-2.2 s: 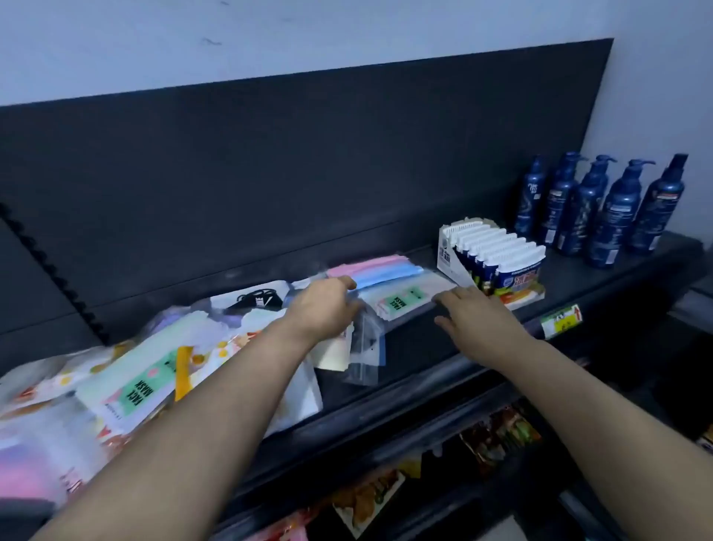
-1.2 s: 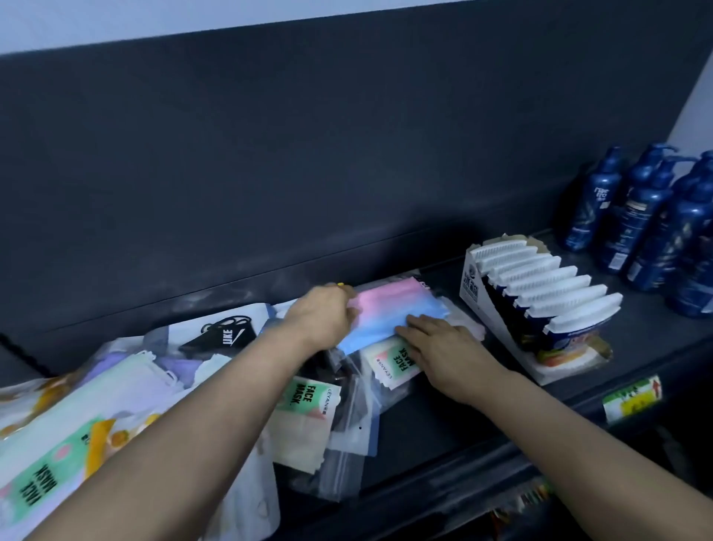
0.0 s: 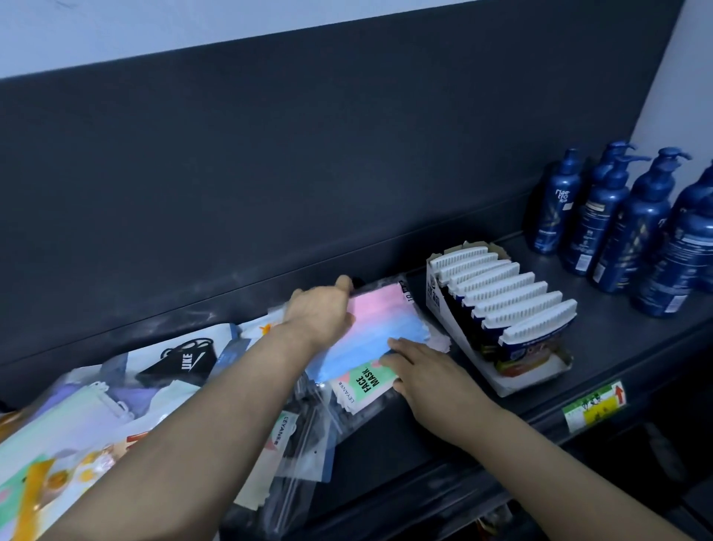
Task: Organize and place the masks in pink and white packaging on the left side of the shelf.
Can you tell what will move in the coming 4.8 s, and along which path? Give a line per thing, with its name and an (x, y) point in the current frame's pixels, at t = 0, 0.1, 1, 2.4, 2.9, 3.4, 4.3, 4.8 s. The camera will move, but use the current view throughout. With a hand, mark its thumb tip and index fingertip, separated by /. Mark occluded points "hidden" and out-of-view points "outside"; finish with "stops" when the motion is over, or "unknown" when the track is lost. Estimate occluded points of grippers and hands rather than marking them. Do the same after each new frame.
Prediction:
pink and blue mask pack: (368, 329) (348, 313) (218, 389) outside hidden hidden outside outside
pastel pink-white FACE MASK pack: (377, 374) (382, 362) (352, 376) outside outside outside outside outside
left hand: (346, 309)/(342, 288) (331, 290)/(334, 257) (191, 367)/(177, 321) outside unknown
right hand: (397, 375)/(379, 351) (400, 373)/(385, 349) (337, 402)/(326, 351) outside outside outside outside outside

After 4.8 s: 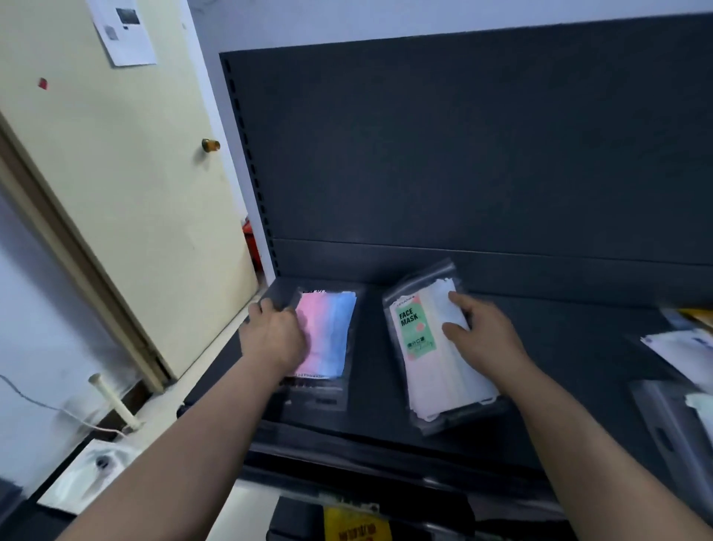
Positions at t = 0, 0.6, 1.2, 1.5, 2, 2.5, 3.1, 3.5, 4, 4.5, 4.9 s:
pink and blue mask pack: (321, 337) (338, 340) (309, 321) stops
pastel pink-white FACE MASK pack: (440, 348) (436, 364) (459, 375) stops
left hand: (298, 318)/(288, 318) (332, 321)/(336, 309) (515, 329)/(511, 320) outside outside outside outside outside outside outside outside
right hand: (447, 321)/(451, 288) (461, 350)/(459, 338) (664, 400)/(653, 365) outside outside outside outside outside outside outside outside

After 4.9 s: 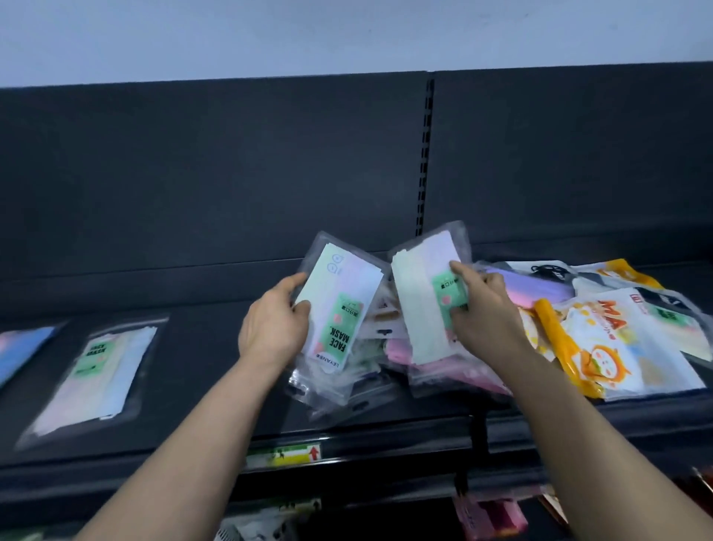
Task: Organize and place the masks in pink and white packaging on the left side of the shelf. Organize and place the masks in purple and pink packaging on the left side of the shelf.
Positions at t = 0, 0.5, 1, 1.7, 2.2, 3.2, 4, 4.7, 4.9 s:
pale green-white FACE MASK pack: (338, 307) (108, 388) (59, 367) (27, 376) (27, 376) (27, 376) hidden hidden hidden
pastel green-lilac FACE MASK pack: (432, 299) (277, 326) (202, 328) (134, 335) (117, 354) (109, 353) stops
purple and pink mask pack: (529, 289) (529, 289) (529, 289) (529, 289) (529, 289) (529, 289) (529, 289) (533, 280) (542, 281)
left hand: (300, 301)/(303, 269) (61, 385)/(57, 353) (26, 362)/(33, 336) (26, 357)/(31, 351) outside/(0, 345) (252, 325)/(265, 301) (467, 304)/(467, 287) (505, 279)/(476, 268) (501, 281)/(488, 268)
right hand: (459, 305)/(453, 259) (291, 323)/(281, 288) (204, 330)/(198, 294) (125, 337)/(134, 304) (110, 364)/(118, 344) (322, 364)/(331, 328) (539, 346)/(545, 302) (576, 323)/(578, 283) (576, 323)/(583, 284)

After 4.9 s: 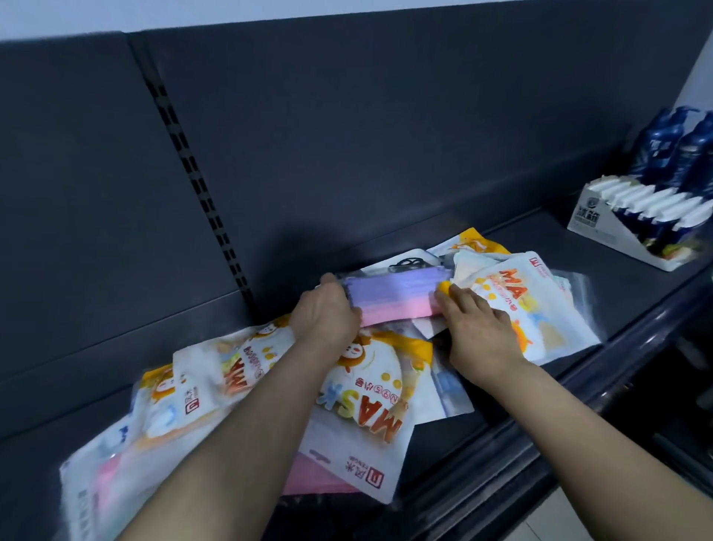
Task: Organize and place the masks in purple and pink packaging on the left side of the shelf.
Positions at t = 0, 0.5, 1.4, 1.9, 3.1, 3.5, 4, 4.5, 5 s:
purple and pink mask pack: (396, 296) (385, 308) (386, 333) (251, 378) (178, 489) (223, 436) (118, 510) outside hidden
purple and pink mask pack: (315, 477) (315, 477) (315, 477) (315, 477) (322, 481) (402, 401) (318, 411) outside hidden
yellow and white cartoon MASK pouch: (365, 404) (365, 404) (365, 404) (364, 412) (411, 308) stops
left hand: (354, 303)/(336, 290) (355, 308)/(321, 289) (374, 321)/(337, 324) (202, 381)/(147, 351) (117, 484)/(93, 423) (171, 426)/(144, 371) (47, 516)/outside unknown
right hand: (440, 334)/(438, 284) (425, 336)/(391, 311) (410, 334)/(394, 319) (362, 386)/(331, 372) (302, 462)/(277, 396) (410, 351)/(378, 323) (341, 364)/(315, 319) outside outside

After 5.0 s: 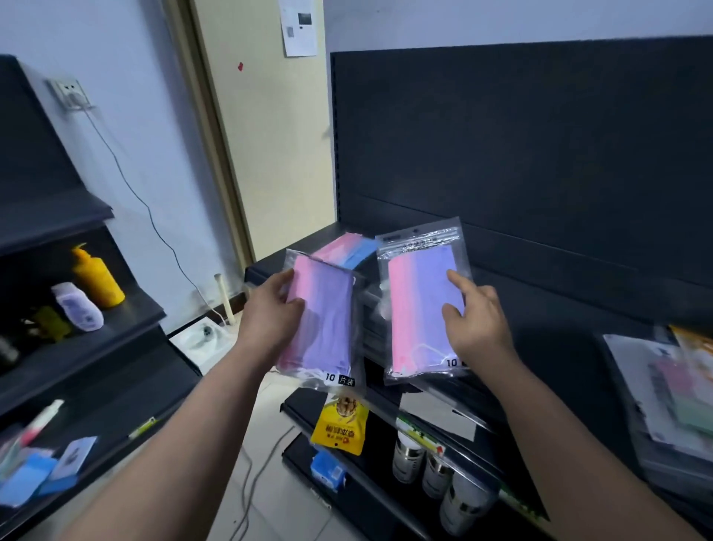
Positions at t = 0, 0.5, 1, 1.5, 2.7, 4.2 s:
purple and pink mask pack: (321, 320) (338, 261) (341, 252) (320, 244) hidden hidden
purple and pink mask pack: (426, 307) (404, 258) (396, 245) (349, 245) (334, 250) (334, 250)
green and pink mask pack: (685, 396) (685, 396) (685, 396) (685, 396) (685, 396) (598, 372)
left hand: (297, 300)/(290, 268) (321, 244)/(322, 222) (329, 244)/(334, 227) (309, 219)/(320, 216) (505, 318)/(527, 308) (555, 313)/(540, 294)
right hand: (453, 303)/(452, 268) (425, 260)/(424, 233) (412, 247)/(417, 224) (352, 239)/(370, 225) (578, 402)/(592, 387) (607, 386)/(623, 367)

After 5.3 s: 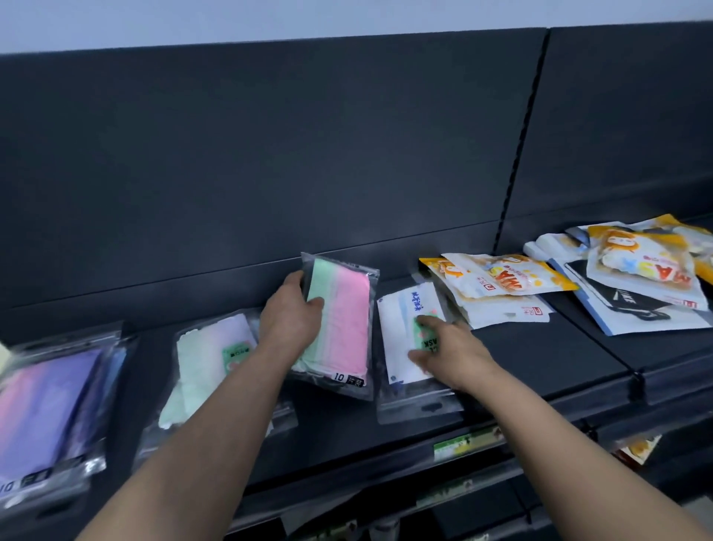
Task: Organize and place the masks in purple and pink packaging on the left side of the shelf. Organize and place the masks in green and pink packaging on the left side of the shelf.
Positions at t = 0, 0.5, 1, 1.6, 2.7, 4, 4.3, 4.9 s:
green and pink mask pack: (338, 323) (330, 336) (154, 467) outside (20, 410) hidden hidden hidden
white FACE MASK pack with blue lettering: (412, 332) (438, 318) (344, 387) (194, 373) (152, 383) (285, 380) hidden hidden
left hand: (315, 296)/(305, 274) (290, 313)/(280, 268) (84, 452)/(53, 390) outside outside/(9, 373) (589, 341)/(584, 333) (636, 335)/(627, 324) (696, 242)/(691, 235)
right hand: (409, 351)/(418, 314) (450, 320)/(442, 276) (360, 378)/(337, 336) (224, 367)/(227, 334) (154, 395)/(131, 373) outside/(694, 356) outside outside

